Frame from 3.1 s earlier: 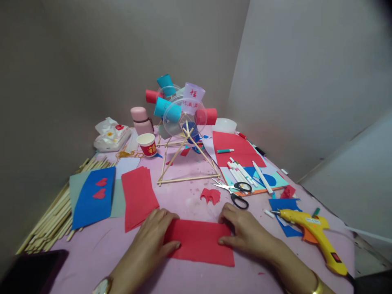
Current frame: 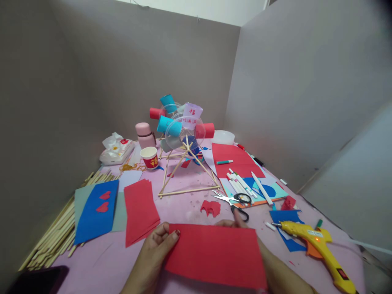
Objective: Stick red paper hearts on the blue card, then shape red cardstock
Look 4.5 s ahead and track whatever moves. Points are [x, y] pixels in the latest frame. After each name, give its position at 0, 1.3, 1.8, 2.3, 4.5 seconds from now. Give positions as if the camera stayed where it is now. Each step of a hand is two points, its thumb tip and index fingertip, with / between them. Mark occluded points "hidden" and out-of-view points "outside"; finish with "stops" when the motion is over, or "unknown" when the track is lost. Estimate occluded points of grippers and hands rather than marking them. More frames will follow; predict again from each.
red cardstock strip: [213, 254] [201, 240] [193, 243] [193, 262] [213, 244]
left hand: [183, 231]/[178, 235] [196, 257]/[193, 220] [195, 242]/[207, 246] unknown
right hand: [217, 236]/[204, 241] [219, 230]/[218, 232] [214, 249]/[214, 249] [218, 244]/[211, 235] unknown

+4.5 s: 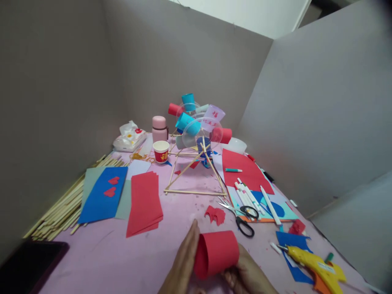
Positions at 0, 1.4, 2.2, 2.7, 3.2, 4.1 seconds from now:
red cardstock strip: [217, 252] [209, 291] [207, 285] [206, 288] outside outside
left hand: [201, 280]/[198, 230] [191, 273]/[185, 286] outside unknown

